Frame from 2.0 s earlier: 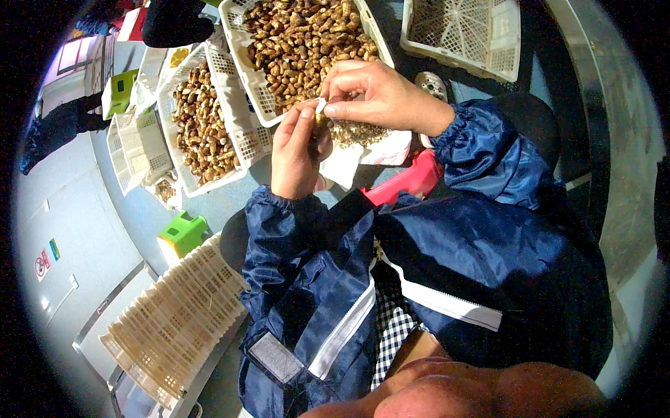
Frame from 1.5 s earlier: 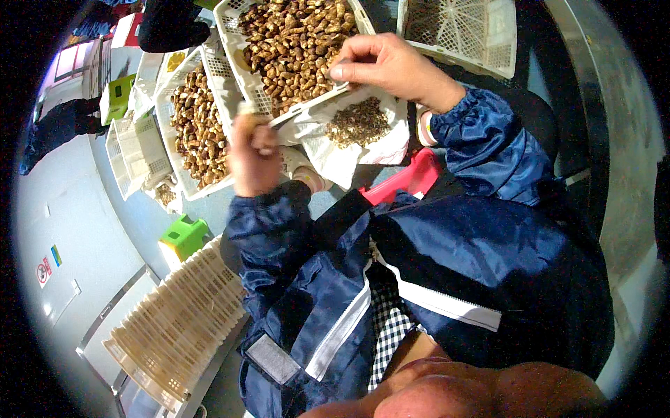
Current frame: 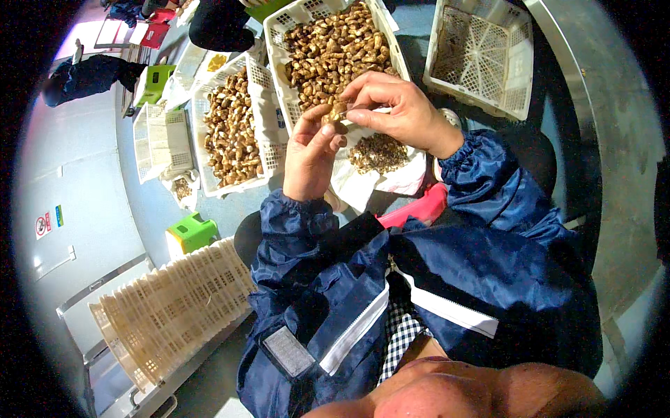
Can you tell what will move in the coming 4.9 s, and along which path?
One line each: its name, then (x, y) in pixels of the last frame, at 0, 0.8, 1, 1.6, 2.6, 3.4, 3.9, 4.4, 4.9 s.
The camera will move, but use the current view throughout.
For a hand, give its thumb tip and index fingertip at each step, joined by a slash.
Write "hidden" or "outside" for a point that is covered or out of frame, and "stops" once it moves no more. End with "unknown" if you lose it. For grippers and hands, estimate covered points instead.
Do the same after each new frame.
small metal scraper blade: (348, 109) (352, 106) (348, 112) (351, 112) (350, 110) (342, 126) (341, 127) hidden hidden
brown mushroom: (335, 114) (340, 122) (338, 126) (338, 126) (338, 127) (336, 139) (333, 137) hidden hidden
left hand: (327, 124)/(327, 106) (344, 137)/(331, 115) (346, 139)/(330, 115) (345, 142)/(333, 116) (348, 140)/(337, 116) (348, 144)/(334, 128) (344, 144)/(331, 130) (247, 114)/(237, 117) (348, 75)/(344, 68)
right hand: (354, 115)/(361, 112) (356, 110)/(363, 110) (354, 113)/(361, 115) (355, 114)/(359, 117) (353, 116)/(360, 119) (349, 123)/(351, 121) (347, 126)/(352, 130) (359, 157)/(368, 153) (376, 148)/(381, 144)

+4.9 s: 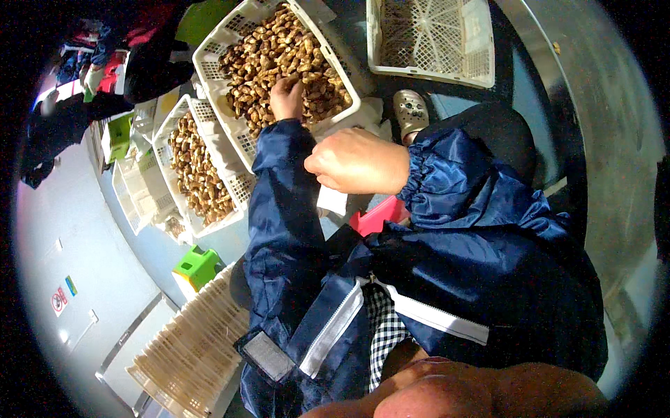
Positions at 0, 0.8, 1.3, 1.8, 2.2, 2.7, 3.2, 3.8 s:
small metal scraper blade: hidden (280, 161) (279, 148) (284, 157) (289, 152) hidden hidden (307, 116)
left hand: (296, 84)/(290, 78) (282, 175)/(276, 162) (281, 165)/(272, 162) (284, 166)/(287, 161) (286, 168)/(297, 166) (188, 187)/(195, 172) (326, 81)/(310, 72) (267, 106)/(278, 92)
right hand: (326, 175)/(331, 168) (283, 166)/(286, 159) (282, 146)/(290, 146) (288, 158)/(293, 154) (289, 161)/(298, 153) (301, 188)/(310, 177) (324, 149)/(329, 143) (312, 122)/(321, 109)

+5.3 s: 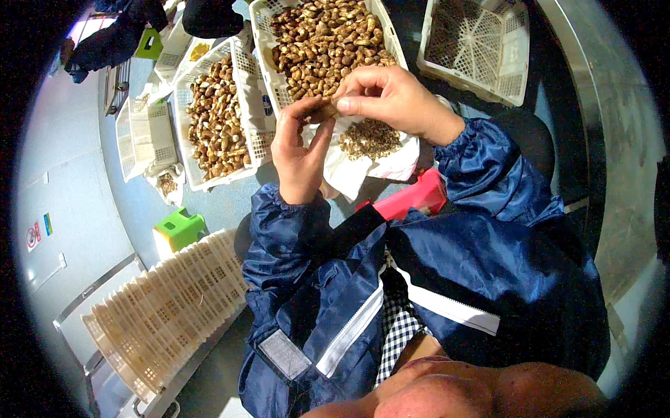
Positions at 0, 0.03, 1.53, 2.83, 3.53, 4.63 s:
small metal scraper blade: (336, 102) (338, 100) (336, 115) (361, 67) (339, 94) (339, 101)
brown mushroom: (323, 111) (324, 111) (333, 124) hidden hidden hidden
brown mushroom: hidden hidden hidden (337, 84) (333, 102) (329, 108)
left hand: (330, 121)/(314, 99) (331, 121)/(315, 99) (324, 117)/(332, 114) (336, 81)/(340, 71) (326, 104)/(330, 91) (333, 116)/(319, 98)
right hand: (341, 104)/(343, 104) (343, 102)/(346, 103) (346, 114)/(348, 109) (375, 69)/(381, 65) (348, 95)/(354, 89) (346, 102)/(349, 104)

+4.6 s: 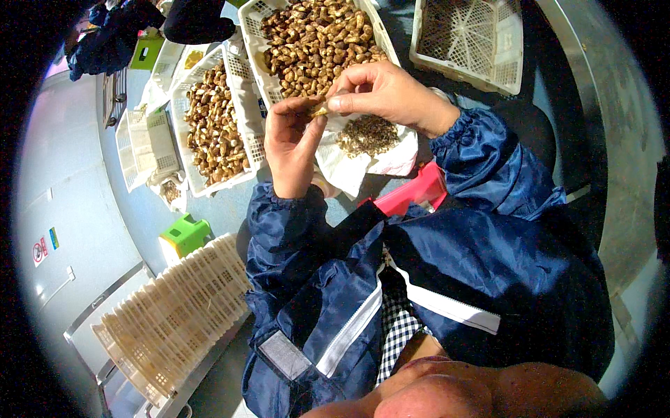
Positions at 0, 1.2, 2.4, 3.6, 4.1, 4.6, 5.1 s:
small metal scraper blade: (327, 102) (352, 100) (379, 35) (331, 93) (332, 103) (333, 105) (339, 100)
brown mushroom: (318, 110) (342, 121) hidden hidden hidden hidden hidden
brown mushroom: hidden hidden hidden (311, 114) (312, 119) (316, 120) (329, 113)
left hand: (323, 117)/(307, 100) (325, 110)/(339, 106) (330, 73)/(323, 59) (320, 124)/(314, 102) (324, 125)/(307, 96) (322, 125)/(311, 103) (322, 127)/(323, 113)
right hand: (334, 102)/(338, 104) (350, 98)/(356, 104) (379, 39)/(393, 43) (338, 99)/(344, 95) (340, 105)/(344, 100) (341, 107)/(347, 103) (337, 99)/(345, 105)

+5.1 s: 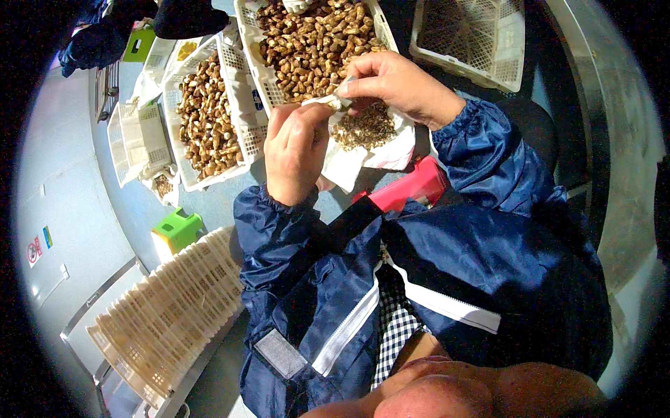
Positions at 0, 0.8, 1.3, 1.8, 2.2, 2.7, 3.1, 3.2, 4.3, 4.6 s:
small metal scraper blade: (340, 92) (332, 97) (336, 89) (330, 100) (332, 94) (377, 20) (399, 10) (400, 10) (343, 88) (346, 87)
brown mushroom: (330, 106) (315, 117) (321, 114) (325, 117) (320, 123) hidden hidden hidden hidden hidden
left hand: (321, 120)/(324, 106) (321, 122)/(315, 105) (303, 113)/(322, 103) (304, 110)/(328, 104) (303, 115)/(322, 106) (220, 113)/(223, 106) (357, 64)/(351, 58) (355, 64)/(348, 58) (337, 114)/(332, 91) (340, 114)/(332, 91)
right hand: (338, 91)/(346, 97) (337, 98)/(343, 98) (335, 93)/(348, 97) (335, 97)/(336, 95) (335, 95)/(336, 94) (382, 20)/(394, 35) (393, 14)/(399, 20) (393, 15)/(397, 20) (350, 94)/(356, 92) (351, 92)/(358, 95)

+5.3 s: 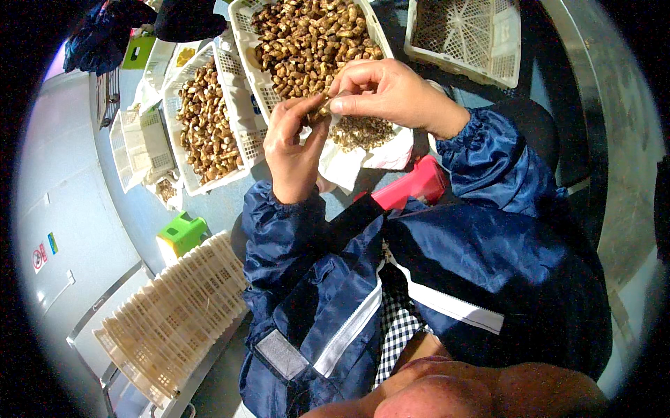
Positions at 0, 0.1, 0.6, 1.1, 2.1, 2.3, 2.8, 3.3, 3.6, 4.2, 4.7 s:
small metal scraper blade: (331, 102) (335, 95) (328, 105) (334, 92) (330, 100) (314, 105) (321, 99) (334, 94) hidden hidden hidden
brown mushroom: (319, 111) (321, 113) (319, 111) (319, 112) (326, 107) (311, 110) (315, 114) (325, 118) (231, 124) hidden hidden
left hand: (328, 119)/(320, 97) (328, 121)/(321, 98) (327, 122)/(322, 104) (319, 116)/(322, 106) (319, 110)/(336, 117) (299, 113)/(317, 120) (302, 109)/(326, 122) (307, 110)/(324, 127) (221, 120)/(241, 116) (281, 101)/(275, 105) (278, 106)/(276, 113)
right hand: (337, 103)/(343, 105) (339, 99)/(346, 103) (334, 108)/(346, 106) (332, 93)/(337, 100) (337, 101)/(349, 101) (321, 105)/(332, 107) (329, 104)/(342, 107) (334, 102)/(339, 104) (339, 123)/(347, 121) (383, 47)/(390, 54) (367, 33)/(371, 38)

